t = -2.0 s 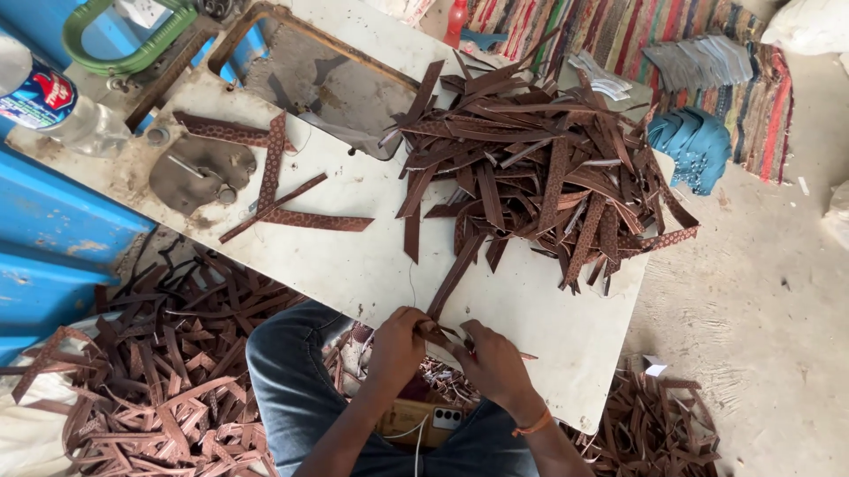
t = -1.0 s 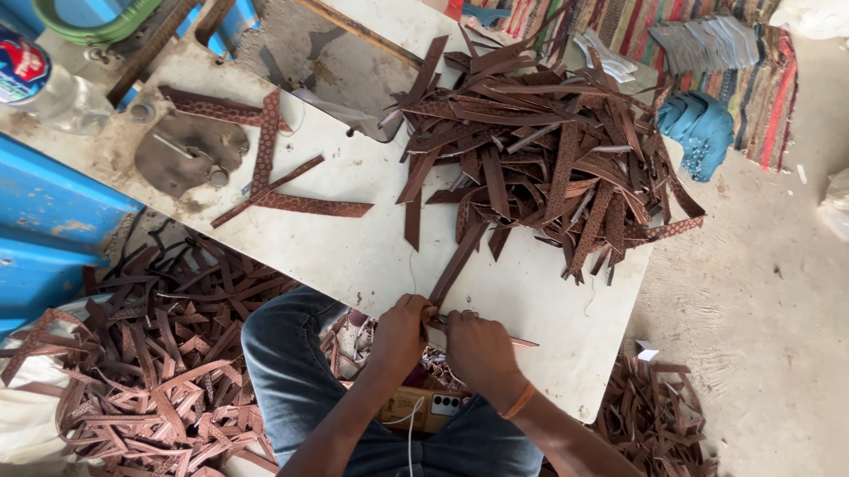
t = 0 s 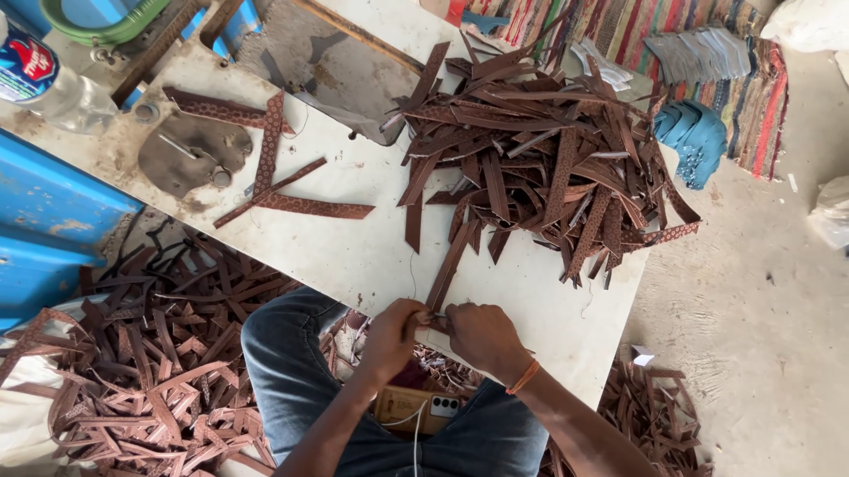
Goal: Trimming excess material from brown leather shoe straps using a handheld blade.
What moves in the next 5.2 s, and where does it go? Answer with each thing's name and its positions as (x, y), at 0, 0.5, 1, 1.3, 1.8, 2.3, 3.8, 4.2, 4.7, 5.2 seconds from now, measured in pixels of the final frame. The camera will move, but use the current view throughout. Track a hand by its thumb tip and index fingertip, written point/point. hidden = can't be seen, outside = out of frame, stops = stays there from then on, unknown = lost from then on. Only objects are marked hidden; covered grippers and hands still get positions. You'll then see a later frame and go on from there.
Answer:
small metal trimming blade: (440, 318) (443, 321) (442, 321) (438, 317) (442, 317) (439, 316) (441, 340) hidden hidden hidden
brown leather shoe strap: hidden hidden hidden hidden hidden hidden hidden hidden (593, 237) (441, 300)
left hand: (419, 314)/(421, 308) (420, 323)/(416, 319) (423, 318)/(415, 319) (414, 309)/(412, 310) (410, 315)/(410, 312) (397, 309)/(402, 311) (402, 359)/(405, 345) (378, 344)/(385, 341) (376, 344)/(380, 344) (403, 332)/(413, 333)
right hand: (451, 324)/(457, 323) (446, 329)/(459, 327) (446, 330)/(457, 329) (447, 327)/(455, 326) (445, 324)/(455, 320) (443, 325)/(450, 323) (433, 348)/(435, 325) (367, 355)/(374, 323) (598, 229)/(600, 230) (489, 360)/(488, 338)

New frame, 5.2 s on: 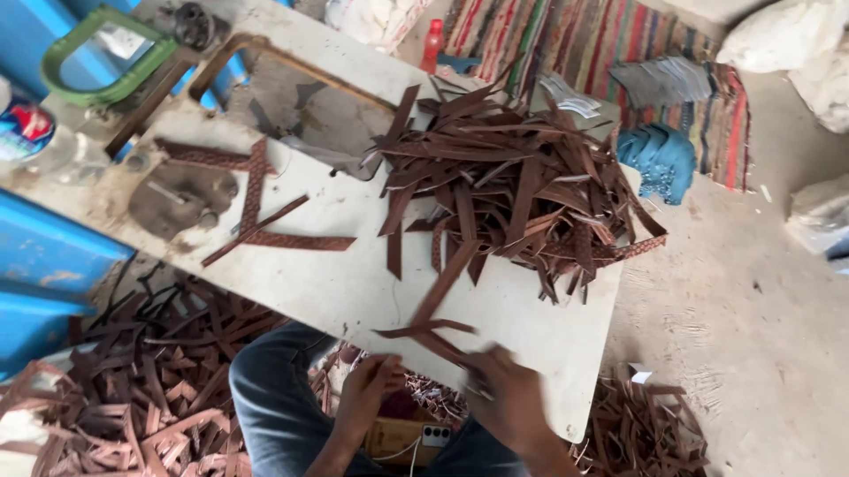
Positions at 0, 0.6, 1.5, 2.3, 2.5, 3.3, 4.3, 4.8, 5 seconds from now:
small metal trimming blade: hidden (454, 342) (434, 358) (430, 347) (427, 348) stops
brown leather shoe strap: (421, 325) (403, 332) (409, 329) (421, 328) stops
left hand: (389, 361)/(400, 361) (406, 346)/(404, 333) (403, 344)/(400, 339) (410, 343)/(410, 343) (412, 341)/(411, 344) (406, 338)/(405, 336) (402, 339)/(400, 337) (405, 342)/(401, 339) (409, 345)/(405, 342)
right hand: (470, 381)/(467, 359) (446, 341)/(452, 323) (422, 367)/(437, 351) (429, 354)/(435, 344) (429, 353)/(437, 347) (434, 353)/(438, 346) (433, 353)/(434, 342) (433, 351)/(439, 345) (428, 352)/(440, 348)

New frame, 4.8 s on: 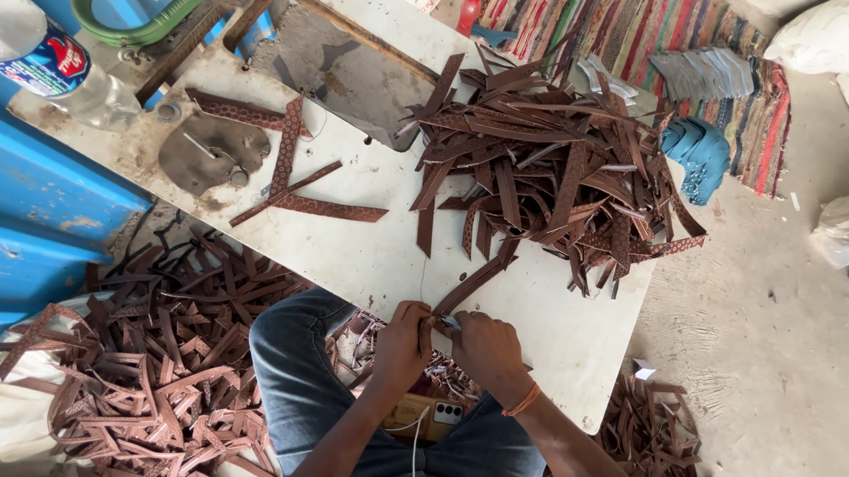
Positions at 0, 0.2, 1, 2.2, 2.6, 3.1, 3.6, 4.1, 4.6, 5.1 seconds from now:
left hand: (429, 320)/(425, 317) (434, 324)/(430, 321) (429, 315)/(425, 314) (416, 310)/(419, 310) stops
right hand: (456, 332)/(462, 326) (451, 332)/(463, 329) (456, 335)/(460, 326) (450, 327)/(455, 322) (449, 332)/(461, 317) (444, 334)/(457, 316) (446, 337)/(458, 318) (445, 334)/(457, 318) (445, 329)/(449, 314) (438, 330)/(451, 311)

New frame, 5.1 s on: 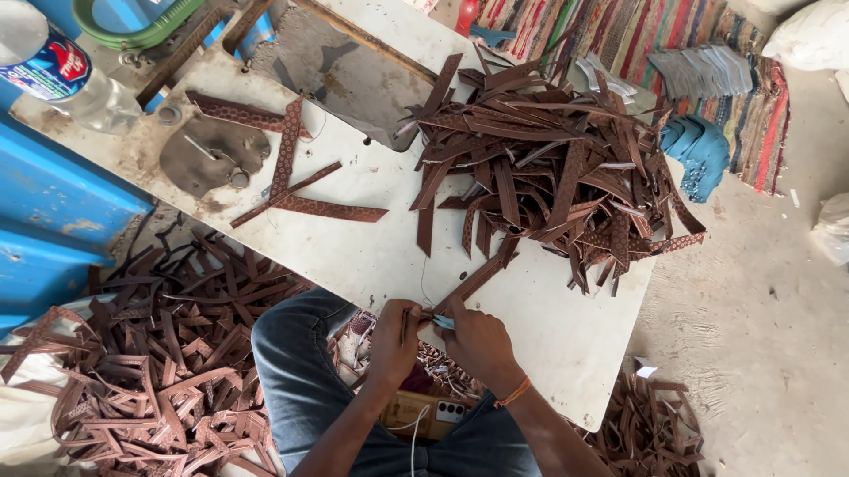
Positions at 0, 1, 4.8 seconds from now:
left hand: (416, 308)/(416, 310) (406, 306)/(406, 309) (483, 394)/(497, 378)
right hand: (439, 328)/(452, 310) (431, 331)/(449, 317) (553, 370)/(546, 374)

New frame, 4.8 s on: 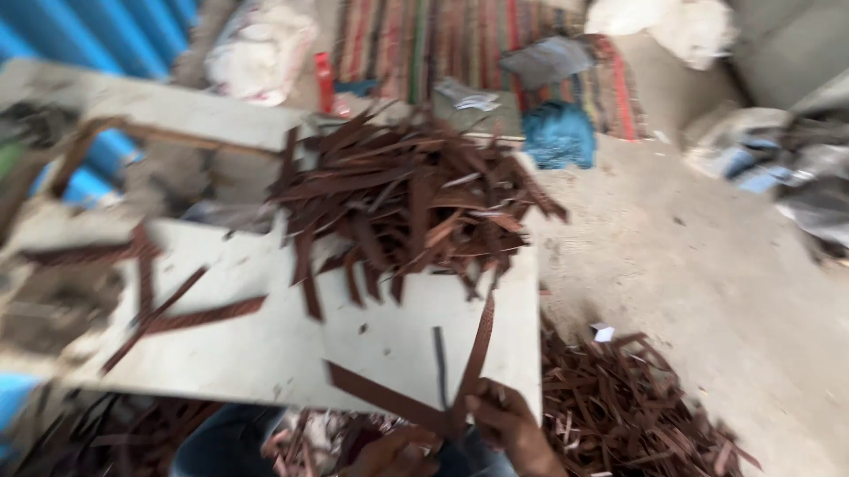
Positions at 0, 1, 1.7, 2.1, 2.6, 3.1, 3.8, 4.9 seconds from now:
brown leather shoe strap: (451, 417) (340, 377) (347, 377) stops
left hand: (421, 448)/(432, 423) (338, 393)/(335, 380) (347, 392)/(344, 391) (344, 388)/(339, 399) (343, 388)/(343, 394) (352, 413)/(349, 394) (340, 392)/(342, 391) (345, 408)/(344, 399)
right hand: (473, 397)/(471, 402) (369, 367)/(383, 365) (355, 403)/(364, 395) (383, 400)/(389, 384) (361, 400)/(377, 391) (367, 398)/(377, 390) (364, 397)/(379, 388) (366, 405)/(379, 395)

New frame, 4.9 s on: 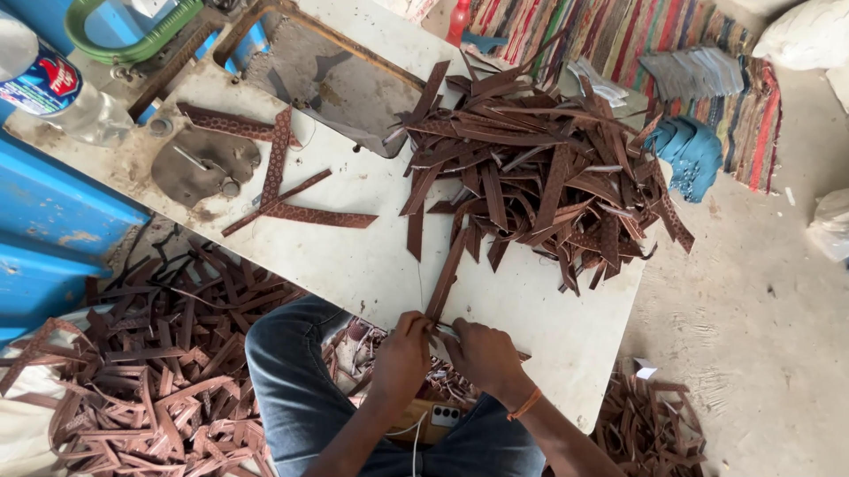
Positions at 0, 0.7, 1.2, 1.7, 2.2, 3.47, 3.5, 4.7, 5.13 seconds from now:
small metal trimming blade: (447, 331) (470, 347) (462, 341) (480, 337) (457, 334) (454, 332) (453, 332) (446, 336) (439, 331)
left hand: (424, 338)/(424, 330) (437, 339)/(433, 326) (440, 326)/(434, 325) (436, 320)/(432, 322) (435, 325)/(430, 331) (422, 328)/(422, 328) (422, 329)/(421, 329) (421, 337)/(417, 335) (418, 335)/(416, 328)
right hand: (446, 342)/(458, 339) (457, 349)/(468, 335) (473, 351)/(468, 331) (475, 343)/(478, 332) (455, 343)/(466, 337) (455, 340)/(465, 340) (455, 340)/(466, 340) (447, 344)/(457, 341) (442, 340)/(455, 339)

